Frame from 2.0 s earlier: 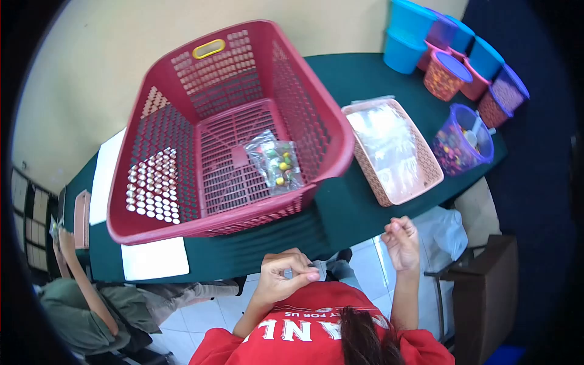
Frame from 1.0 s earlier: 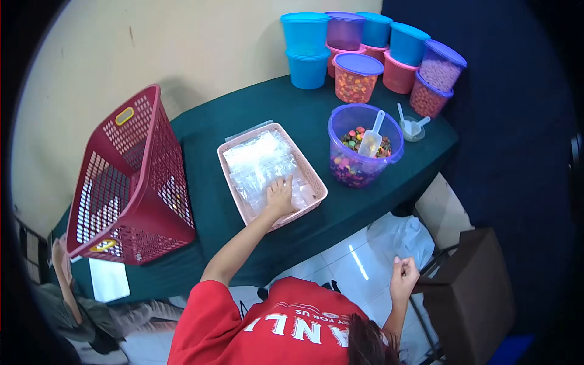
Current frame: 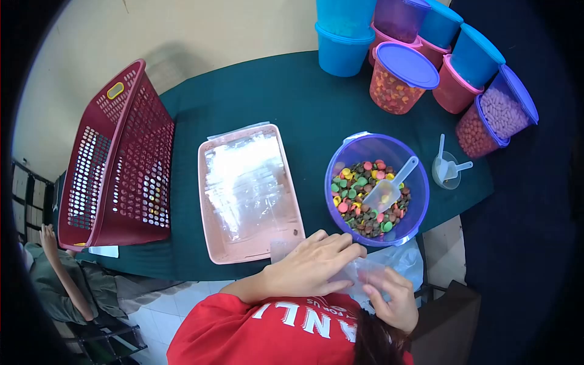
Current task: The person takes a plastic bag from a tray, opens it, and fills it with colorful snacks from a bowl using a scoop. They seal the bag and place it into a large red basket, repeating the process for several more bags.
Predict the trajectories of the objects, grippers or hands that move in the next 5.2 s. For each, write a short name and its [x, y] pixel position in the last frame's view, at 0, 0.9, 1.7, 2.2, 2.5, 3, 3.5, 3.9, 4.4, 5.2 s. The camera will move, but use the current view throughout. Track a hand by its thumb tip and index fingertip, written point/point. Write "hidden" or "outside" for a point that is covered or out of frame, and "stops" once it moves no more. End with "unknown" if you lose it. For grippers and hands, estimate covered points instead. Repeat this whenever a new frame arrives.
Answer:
clear plastic zip bag: [351, 272] [397, 191] [397, 182] [410, 204] [406, 203] [368, 200] [378, 222] [336, 246] [344, 245] [331, 220]
translucent plastic snack scoop: [386, 192] [386, 192] [386, 192] [386, 192] [386, 192] [386, 192] [386, 192] [381, 196] [353, 173] [359, 188]
left hand: [345, 282]/[359, 255] [409, 235]/[405, 225] [391, 253]/[394, 248] [370, 184]/[368, 170] [363, 186]/[352, 193] [321, 215]/[310, 213] [389, 247]/[380, 184] [354, 278]/[331, 210] [353, 277]/[343, 213] [349, 247]/[324, 183]
right hand: [364, 293]/[365, 277] [404, 238]/[423, 234] [412, 228]/[403, 207] [417, 248]/[409, 225] [427, 229]/[409, 218] [407, 196]/[398, 172] [401, 212]/[389, 176] [402, 188]/[394, 177] [372, 169]/[353, 162] [379, 182]/[361, 179]

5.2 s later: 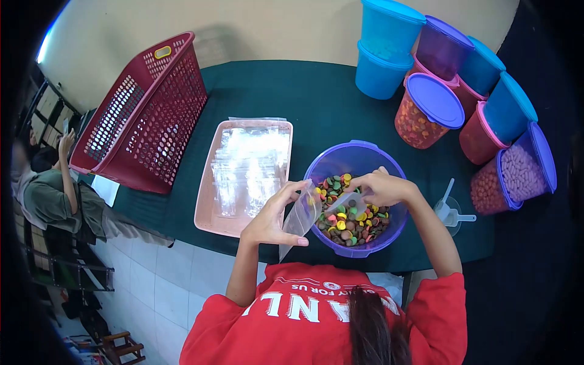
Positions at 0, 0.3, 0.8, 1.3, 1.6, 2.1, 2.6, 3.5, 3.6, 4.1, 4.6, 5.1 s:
clear plastic zip bag: [300, 217] [303, 215] [288, 194] [365, 175] [348, 186] [345, 167] [344, 168] [343, 165] [343, 164] [353, 168] [364, 180] [358, 170]
translucent plastic snack scoop: [347, 203] [349, 217] [375, 195] [410, 142] [386, 140] [398, 157] [369, 152] [363, 218] [360, 216] [411, 170] [395, 155] [378, 204]
left hand: [307, 247]/[307, 183] [310, 247]/[309, 183] [306, 247]/[278, 149] [382, 200]/[357, 143] [377, 201]/[359, 154] [370, 188]/[328, 134] [359, 186]/[329, 136] [361, 181]/[323, 137] [362, 182]/[325, 137] [371, 187]/[336, 136] [378, 204]/[358, 147] [377, 196]/[346, 142]
right hand: [366, 202]/[349, 193] [366, 212]/[350, 204] [394, 177]/[380, 179] [432, 128]/[425, 133] [375, 180]/[372, 161] [381, 178]/[376, 159] [356, 175]/[359, 174] [378, 213]/[376, 212] [376, 206]/[376, 205] [429, 150]/[425, 155] [421, 140]/[429, 143] [386, 198]/[385, 168]

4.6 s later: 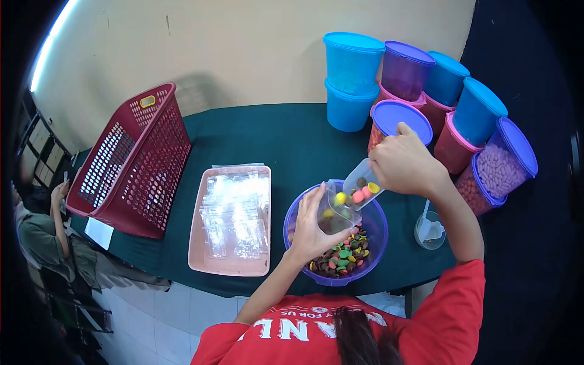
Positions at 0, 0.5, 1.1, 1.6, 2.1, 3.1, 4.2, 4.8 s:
clear plastic zip bag: [336, 212] [330, 203] [349, 265] [257, 318] [211, 344] [152, 293] [125, 198] [125, 198]
translucent plastic snack scoop: [363, 184] [354, 231] [340, 229] stops
left hand: [350, 231]/[324, 184] [348, 224]/[313, 181] [344, 300]/[310, 275] [222, 336]/[221, 335] [174, 353]/[172, 351] [111, 293]/[110, 292] [47, 261]/[41, 226] [130, 262]/[135, 259]
right hand: [379, 168]/[388, 169] [354, 225]/[351, 199] [379, 282]/[368, 250] [248, 343]/[229, 328] [177, 353]/[174, 350] [118, 279]/[115, 277] [75, 264]/[82, 245] [143, 321]/[144, 316]

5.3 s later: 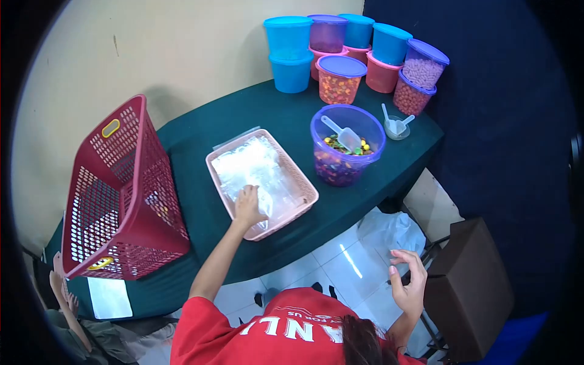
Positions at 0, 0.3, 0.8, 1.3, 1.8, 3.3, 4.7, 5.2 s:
clear plastic zip bag: [260, 201] [279, 192] [397, 209] [406, 155] [431, 86] [381, 147] [357, 148] [355, 126]
left hand: [266, 218]/[258, 188] [270, 204]/[265, 190] [378, 209]/[382, 200] [374, 153]/[376, 154] [425, 125]/[429, 108] [417, 161]/[417, 123] [370, 169]/[340, 130] [333, 141]/[316, 133]
right hand: [394, 268]/[397, 254] [412, 260]/[414, 247] [413, 216]/[416, 213] [430, 166]/[424, 163] [451, 112]/[448, 108] [410, 154]/[416, 148] [380, 155]/[380, 152] [382, 121]/[381, 121]

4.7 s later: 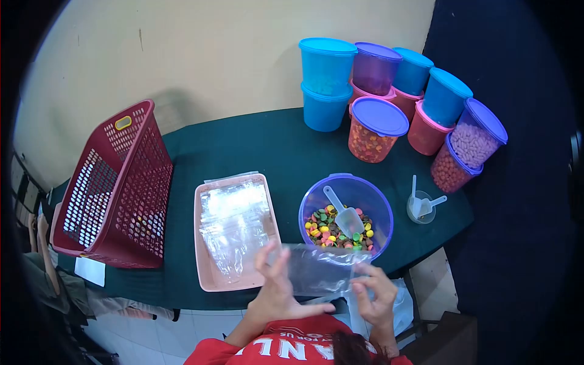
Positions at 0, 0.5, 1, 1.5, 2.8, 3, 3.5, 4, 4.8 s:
clear plastic zip bag: [324, 271] [344, 231] [349, 232] [360, 239] [352, 219] [356, 218] [305, 255] [344, 277] [348, 273]
translucent plastic snack scoop: [348, 219] [348, 219] [348, 219] [348, 219] [348, 219] [348, 219] [335, 198] [357, 216] [329, 217]
left hand: [329, 301]/[299, 254] [307, 242]/[289, 227] [309, 254]/[306, 259] [322, 265]/[326, 274] [375, 240]/[365, 185] [370, 245]/[361, 190] [320, 268]/[300, 240] [355, 290]/[335, 261] [366, 289]/[338, 255]
right hand: [354, 284]/[355, 282] [386, 232]/[385, 230] [386, 221]/[386, 221] [393, 216]/[394, 214] [378, 229]/[381, 223] [380, 230]/[385, 224] [334, 222]/[327, 209] [363, 221]/[353, 207] [340, 210]/[330, 202]

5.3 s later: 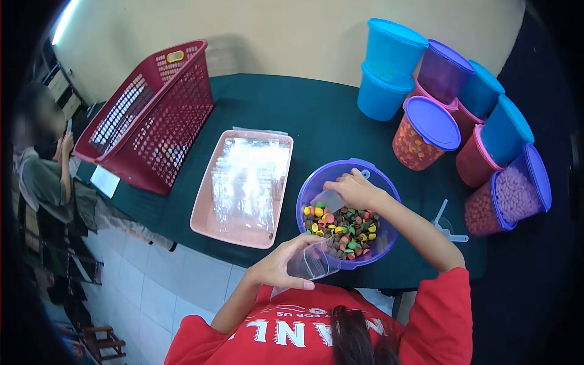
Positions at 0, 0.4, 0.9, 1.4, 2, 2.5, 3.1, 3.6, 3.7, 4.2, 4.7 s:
clear plastic zip bag: [312, 262] [295, 235] [264, 198] [308, 196] [348, 204] [347, 200] [260, 258] [287, 277] [288, 278] [276, 270] [284, 243]
translucent plastic snack scoop: [328, 201] [333, 209] [331, 217] [381, 205] [376, 186] [387, 174] [344, 193] [345, 211] [350, 215] [355, 206] [389, 206]
left hand: [311, 288]/[323, 240] [285, 260]/[312, 221] [250, 241]/[274, 173] [326, 218]/[278, 170] [357, 222]/[341, 176] [352, 219]/[338, 177] [216, 266]/[250, 204] [251, 271]/[287, 230] [254, 274]/[287, 231] [234, 267]/[258, 223] [242, 216]/[280, 197]
right hand: [345, 198]/[328, 189] [342, 208]/[326, 206] [346, 211]/[343, 205] [400, 198]/[392, 193] [398, 169]/[388, 164] [406, 167]/[401, 159] [359, 200]/[347, 182] [362, 224]/[340, 204] [364, 230]/[341, 209] [376, 228]/[359, 196] [399, 229]/[398, 193]

